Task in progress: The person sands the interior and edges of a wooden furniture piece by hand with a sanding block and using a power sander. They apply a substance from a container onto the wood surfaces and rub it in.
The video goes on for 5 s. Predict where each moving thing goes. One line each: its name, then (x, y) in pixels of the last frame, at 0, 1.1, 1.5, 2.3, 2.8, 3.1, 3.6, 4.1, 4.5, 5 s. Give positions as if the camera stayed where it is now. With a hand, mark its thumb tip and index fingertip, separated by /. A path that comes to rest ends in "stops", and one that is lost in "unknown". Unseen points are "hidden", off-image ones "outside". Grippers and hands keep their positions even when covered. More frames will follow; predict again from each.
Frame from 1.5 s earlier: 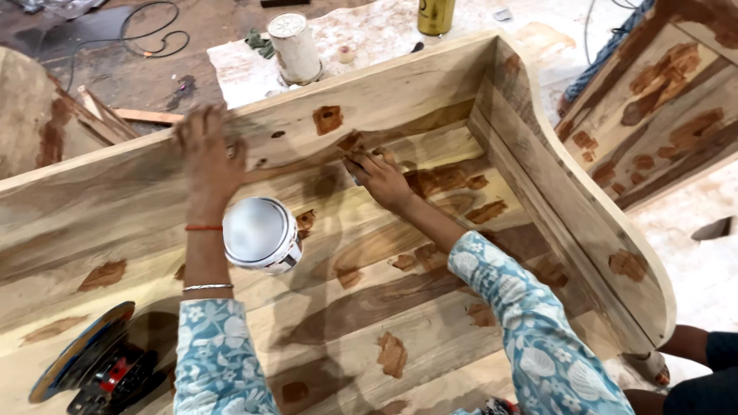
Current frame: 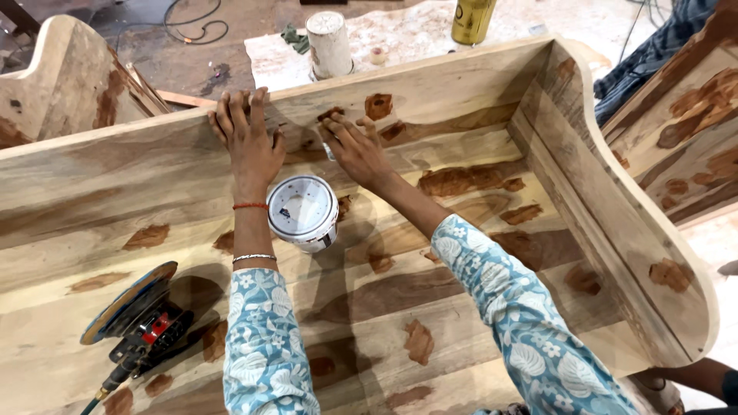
white lidded tub: (303, 213) (295, 224) (226, 239) stops
flat metal putty scraper: (327, 136) (345, 154) (348, 128) (341, 132) (275, 140) (277, 152) (272, 136) (289, 135) (279, 147) (272, 148)
left hand: (279, 134)/(263, 90) (263, 210)/(250, 207) (223, 171)/(204, 149) (277, 123)/(264, 89) (244, 113)/(259, 88) (242, 109)/(257, 85) (247, 110)/(260, 85) (244, 109)/(260, 84) stops
right hand: (335, 143)/(322, 125) (356, 161)/(334, 145) (353, 137)/(345, 111) (344, 137)/(344, 105) (291, 147)/(274, 121) (294, 167)/(274, 137) (285, 143)/(272, 117) (306, 144)/(287, 118) (296, 157)/(277, 131) (287, 155)/(267, 130)

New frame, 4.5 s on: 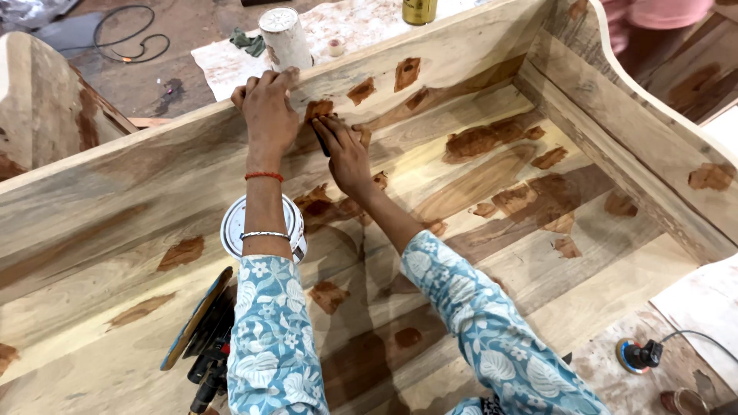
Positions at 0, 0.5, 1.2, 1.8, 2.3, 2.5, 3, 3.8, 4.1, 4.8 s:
flat metal putty scraper: (321, 136) (315, 137) (308, 120) (365, 134) (328, 147) (319, 150) (350, 144) (359, 135) (336, 145) (358, 135)
left hand: (282, 100)/(296, 74) (280, 100)/(295, 73) (286, 105)/(303, 77) (282, 103)/(296, 76) (279, 101)/(294, 72) (278, 100)/(295, 71) (284, 105)/(298, 82) (288, 96)/(305, 69) (300, 111)/(301, 71) (293, 109)/(299, 72)
right hand: (336, 144)/(318, 119) (329, 143)/(310, 119) (317, 124)/(307, 99) (372, 144)/(362, 118) (334, 167)/(332, 131) (326, 174)/(322, 136) (359, 166)/(351, 128) (362, 156)/(357, 119) (344, 160)/(331, 128) (363, 145)/(357, 123)

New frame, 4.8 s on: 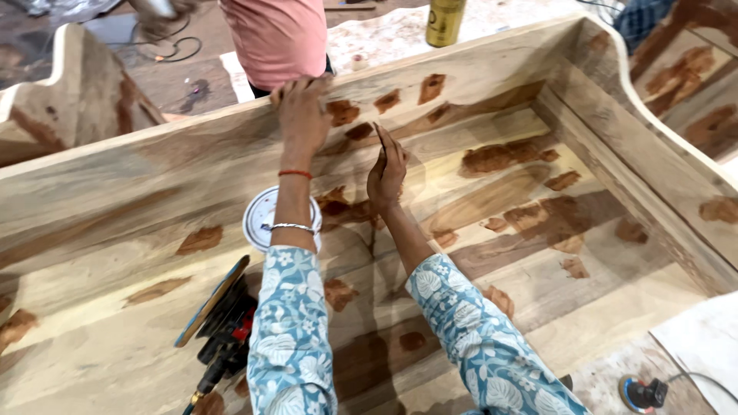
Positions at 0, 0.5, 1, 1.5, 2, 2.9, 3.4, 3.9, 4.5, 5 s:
flat metal putty scraper: (381, 141) (420, 120) (392, 120) (393, 110) (421, 107) (448, 104) (453, 104) (405, 109) (414, 117) (396, 106)
left hand: (321, 113)/(330, 79) (326, 95)/(326, 83) (331, 99)/(321, 89) (319, 100)/(311, 89) (302, 106)/(281, 114) (301, 114)/(296, 118) (318, 106)/(308, 95) (324, 105)/(314, 93) stops
right hand: (384, 150)/(380, 129) (421, 124)/(422, 103) (402, 130)/(398, 102) (404, 120)/(393, 97) (421, 121)/(416, 94) (451, 109)/(446, 83) (458, 102)/(459, 89) (414, 106)/(417, 101) (420, 110)/(423, 107) (404, 111)/(396, 91)

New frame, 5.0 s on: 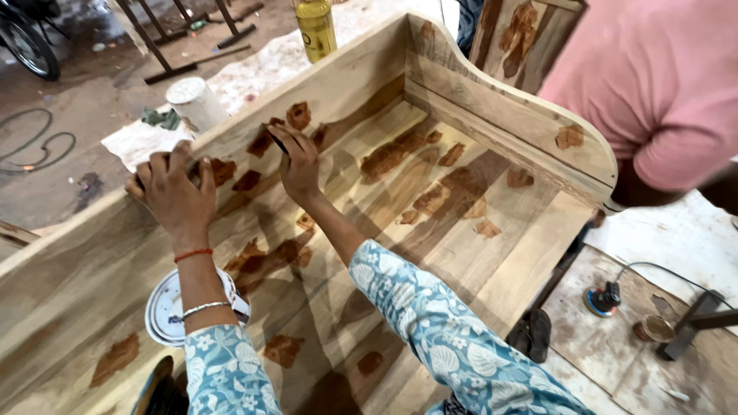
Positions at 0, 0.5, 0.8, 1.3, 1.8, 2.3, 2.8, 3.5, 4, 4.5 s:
white lidded tub: (172, 308) (172, 308) (172, 308) (172, 308) (172, 308) (172, 308) (172, 308) (214, 301) (213, 295) (244, 292)
flat metal putty scraper: (277, 141) (282, 139) (281, 145) (294, 166) (393, 315) (425, 330) (433, 361) (461, 390) stops
left hand: (205, 165)/(188, 153) (204, 165)/(185, 153) (206, 166)/(186, 159) (194, 173)/(179, 163) (196, 179)/(178, 162) (201, 185)/(174, 159) (217, 296)/(162, 269) (256, 289)/(176, 283) (250, 286)/(172, 282) (281, 296)/(209, 281)
right hand: (287, 143)/(272, 127) (298, 144)/(275, 127) (293, 146)/(275, 130) (306, 174)/(284, 164) (405, 323)/(388, 323) (427, 335)/(416, 328) (439, 361)/(426, 359) (467, 386)/(459, 389) (469, 390)/(462, 390) (471, 391)/(462, 390)

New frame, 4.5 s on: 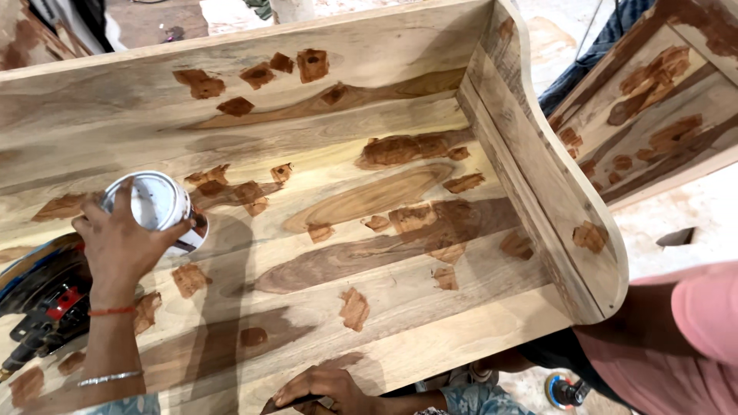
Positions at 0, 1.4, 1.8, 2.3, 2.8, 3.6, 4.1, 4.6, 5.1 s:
white lidded tub: (158, 210) (335, 172) (333, 169) (339, 163) (342, 163) (340, 164) (339, 164) stops
flat metal putty scraper: (288, 403) (454, 101) (442, 100) (445, 94) (444, 100) (454, 102) (446, 104) (456, 107) (453, 98)
left hand: (189, 229)/(129, 185) (340, 219)/(324, 159) (338, 219)/(323, 159) (338, 214)/(327, 153) (339, 214)/(328, 154) (338, 218)/(328, 156) stops
right hand: (298, 405)/(286, 400) (451, 107)/(462, 90) (454, 96)/(457, 87) (432, 106)/(451, 87) (437, 101)/(446, 93) (451, 113)/(463, 98) (444, 115)/(451, 97) (454, 112)/(466, 102) (454, 105)/(457, 97)

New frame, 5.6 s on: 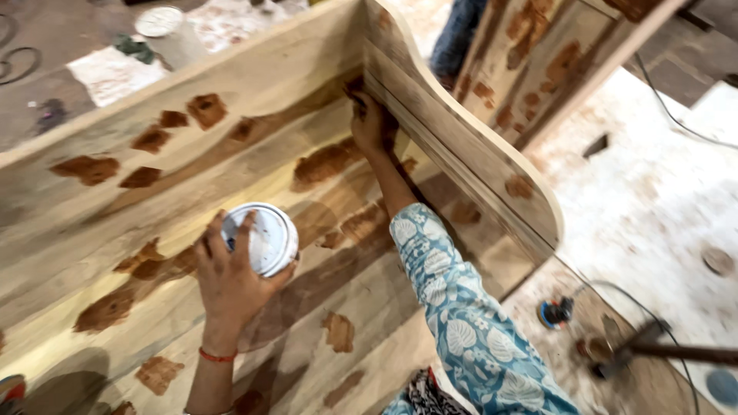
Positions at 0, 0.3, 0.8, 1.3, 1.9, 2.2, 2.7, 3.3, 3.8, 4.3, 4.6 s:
white lidded tub: (259, 241) (257, 242) (257, 236) (258, 240) (248, 244) (250, 241) (252, 237) (249, 238) (248, 246) (248, 237) (247, 231)
flat metal putty scraper: (356, 98) (377, 120) (452, 190) (485, 225) (489, 253) (416, 308) (423, 311) (416, 313) (397, 332) outside outside
left hand: (289, 265)/(250, 217) (287, 266)/(247, 219) (285, 259)/(242, 221) (289, 262)/(245, 219) (284, 268)/(241, 217) (282, 269)/(241, 217) (282, 264)/(240, 219) (278, 262)/(237, 221) (273, 265)/(234, 230) (273, 257)/(241, 227) (276, 252)/(234, 209)
right hand: (355, 103)/(350, 89) (386, 139)/(382, 107) (460, 205)/(454, 177) (500, 244)/(490, 212) (488, 255)/(495, 228) (418, 316)/(426, 286) (421, 316)/(428, 285) (414, 325)/(420, 290) (397, 345)/(389, 312) outside outside

